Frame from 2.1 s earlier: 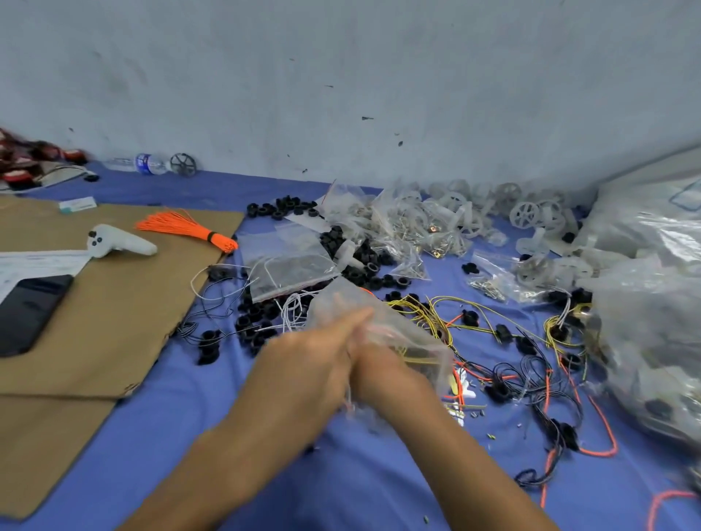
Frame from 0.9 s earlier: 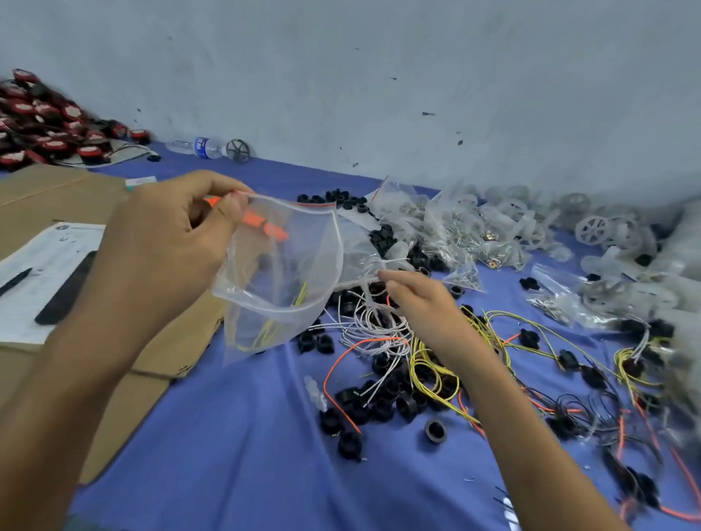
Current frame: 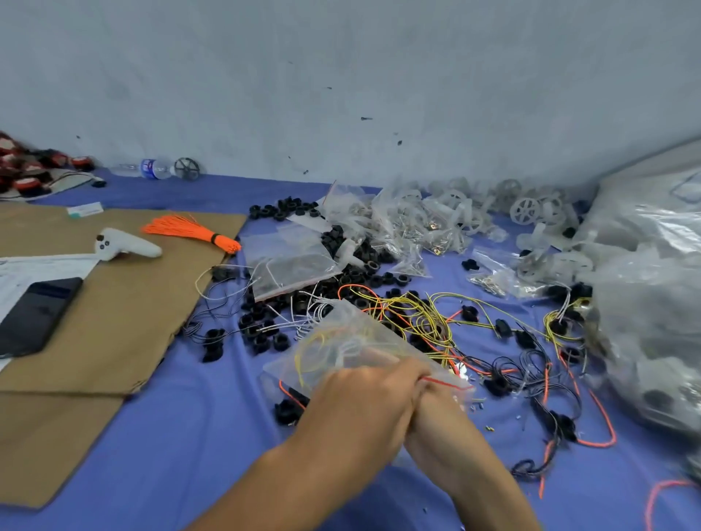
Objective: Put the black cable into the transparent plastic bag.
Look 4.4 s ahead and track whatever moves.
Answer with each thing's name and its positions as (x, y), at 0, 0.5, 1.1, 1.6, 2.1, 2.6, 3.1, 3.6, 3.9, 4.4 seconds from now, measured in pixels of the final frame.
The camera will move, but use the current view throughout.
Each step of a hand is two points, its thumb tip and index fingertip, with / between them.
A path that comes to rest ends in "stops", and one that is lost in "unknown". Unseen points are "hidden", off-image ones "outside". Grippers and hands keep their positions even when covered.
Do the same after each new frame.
transparent zip bag: (345, 350) (394, 343) (390, 355) (400, 356) (406, 344) (410, 345) (372, 336) (378, 341) (382, 344) (377, 328)
yellow cable coil: (318, 348) (396, 343) (392, 351) (401, 350) (401, 344) (402, 343) (397, 339) (390, 335) (387, 333) (386, 330)
white cable coil: hidden hidden hidden hidden (407, 331) (402, 326) (396, 321) (391, 315) (366, 302) (379, 304)
black cable coil: (526, 378) (526, 378) (511, 376) (511, 373) (539, 290) (470, 360) (416, 341) (362, 322) (362, 320) (359, 313)
left hand: (422, 383)/(427, 365) (364, 314)/(374, 311) (357, 307)/(370, 305) (367, 308)/(381, 308) (375, 297)/(385, 297) (380, 302)/(391, 289) (393, 349)/(420, 312) (342, 296)/(362, 278) (351, 301)/(366, 280) (344, 277)/(359, 266)
right hand: (382, 388)/(378, 394) (380, 388)/(352, 387) (513, 366)/(508, 357) (511, 360)/(512, 359) (546, 285)/(550, 288) (493, 355)/(467, 351) (360, 366)/(354, 353) (439, 282)/(426, 281) (402, 294)/(407, 304) (453, 232)/(433, 249)

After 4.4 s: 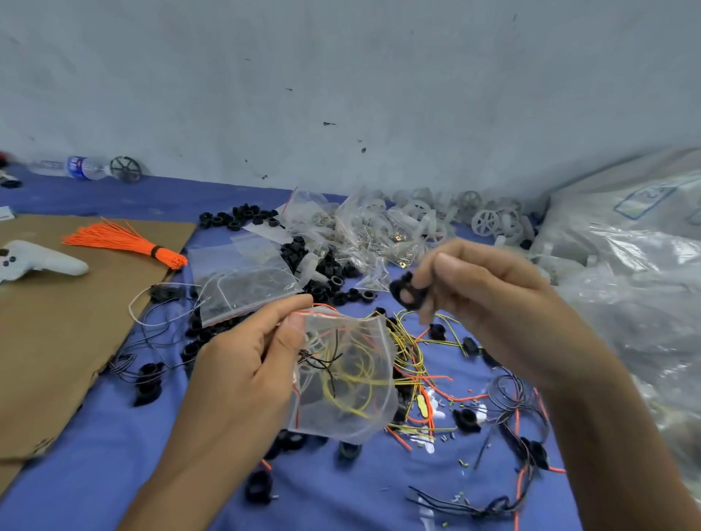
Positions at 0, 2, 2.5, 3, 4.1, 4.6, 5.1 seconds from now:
transparent zip bag: (343, 376) hidden (359, 372) (346, 378) hidden (336, 377) (343, 376)
black cable coil: (321, 359) hidden (333, 377) (327, 388) hidden (319, 357) hidden
white plastic wheel part: hidden hidden (407, 326) (401, 336) hidden (308, 361) hidden
small bag of metal parts: hidden hidden hidden hidden (374, 274) (419, 260) (378, 307)

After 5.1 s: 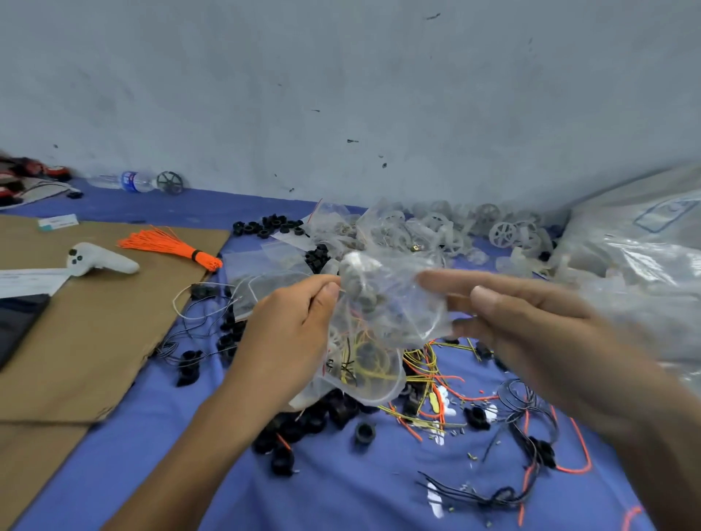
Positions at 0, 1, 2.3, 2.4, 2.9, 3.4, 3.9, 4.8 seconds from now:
transparent zip bag: (359, 356) (324, 402) (399, 429) (396, 426) (387, 423) (380, 416) (383, 416) (391, 401)
white plastic wheel part: hidden hidden (386, 476) (382, 477) (377, 476) (370, 467) (372, 465) (384, 458)
small bag of metal parts: (389, 293) (329, 398) (405, 448) (401, 451) (393, 448) (389, 438) (393, 440) (399, 429)
left hand: (333, 281)/(361, 301) (328, 474)/(301, 381) (338, 337)/(348, 333) (334, 339)/(344, 335) (326, 343)/(331, 338) (312, 337)/(319, 332) (314, 339)/(317, 328) (322, 347)/(319, 330)
right hand: (465, 304)/(424, 283) (373, 339)/(366, 353) (347, 353)/(349, 330) (338, 341)/(348, 334) (354, 342)/(361, 339) (369, 339)/(378, 339) (391, 343)/(398, 344) (482, 331)/(496, 340)

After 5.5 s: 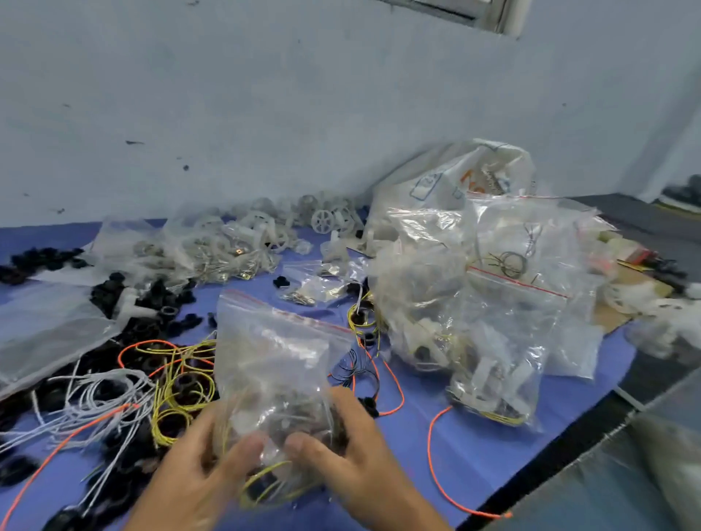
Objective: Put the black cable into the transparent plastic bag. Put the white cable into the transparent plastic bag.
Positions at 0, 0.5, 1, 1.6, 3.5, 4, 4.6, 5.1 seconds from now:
transparent zip bag: (279, 389) (483, 238) hidden hidden hidden hidden hidden hidden
transparent zip bag: (49, 334) (49, 334) (33, 332) (82, 354) hidden hidden (89, 450) outside
left hand: (263, 446)/(261, 397) (230, 448)/(244, 427) (25, 380)/(35, 354) (91, 410)/(92, 410) unknown
right hand: (290, 439)/(296, 401) (475, 250)/(489, 222) (295, 357)/(294, 340) (203, 442)/(200, 433) unknown

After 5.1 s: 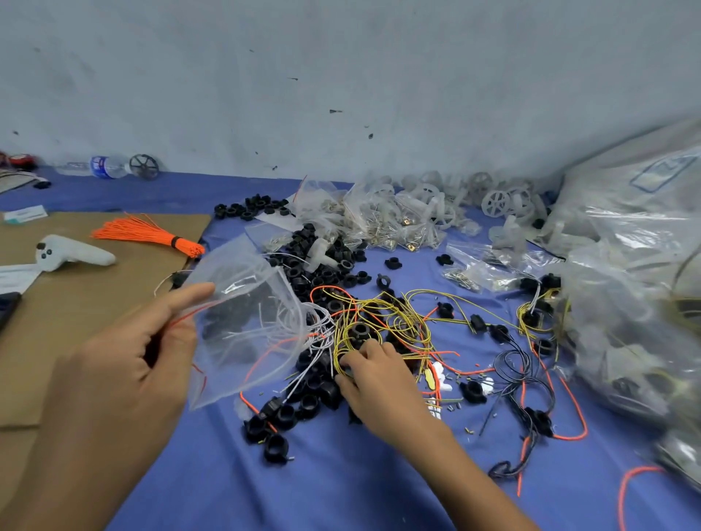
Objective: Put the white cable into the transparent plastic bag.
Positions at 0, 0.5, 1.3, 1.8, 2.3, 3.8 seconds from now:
transparent zip bag: (243, 323) (261, 337) (309, 344) (299, 353) (285, 366) (254, 284)
yellow cable coil: (359, 345) (380, 327) hidden hidden hidden (255, 316)
left hand: (183, 317)/(218, 288) (212, 314)/(237, 295) (359, 387)/(369, 352) unknown
right hand: (337, 370)/(344, 359) (424, 307)/(412, 318) (358, 394)/(343, 383) unknown

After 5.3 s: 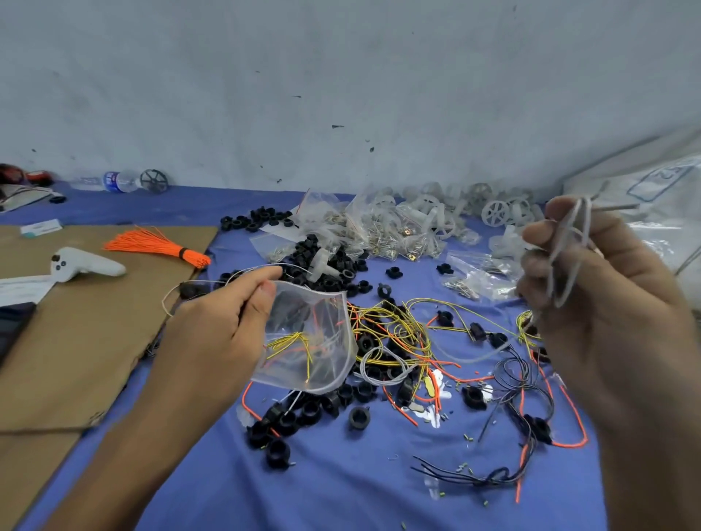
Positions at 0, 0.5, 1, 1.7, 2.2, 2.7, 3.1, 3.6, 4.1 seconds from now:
transparent zip bag: (305, 337) (243, 243) (221, 204) (285, 263) (371, 374) (328, 365) (350, 373) (359, 394) (362, 390)
yellow cable coil: (290, 348) (258, 313) (221, 266) (268, 330) (363, 405) (358, 400) (353, 396) stops
white cable coil: (570, 252) (423, 281) (182, 386) stops
white cable coil: (386, 366) (386, 366) (383, 357) (382, 349) (386, 404) hidden hidden hidden hidden
black cable coil: (517, 378) (517, 378) (517, 378) (517, 378) (517, 378) (517, 378) (517, 378) (511, 377) (540, 298)
left hand: (265, 284)/(284, 270) (159, 138)/(192, 142) (157, 96)/(186, 104) (238, 175)/(258, 170) (365, 313)/(373, 297) (366, 407)/(378, 377) (340, 350)/(358, 333) (336, 346)/(355, 321) (341, 344)/(363, 334)
right hand: (551, 241)/(553, 216) (397, 247)/(403, 224) (350, 347)/(349, 350) (396, 357)/(397, 351) (393, 356)/(371, 357) unknown

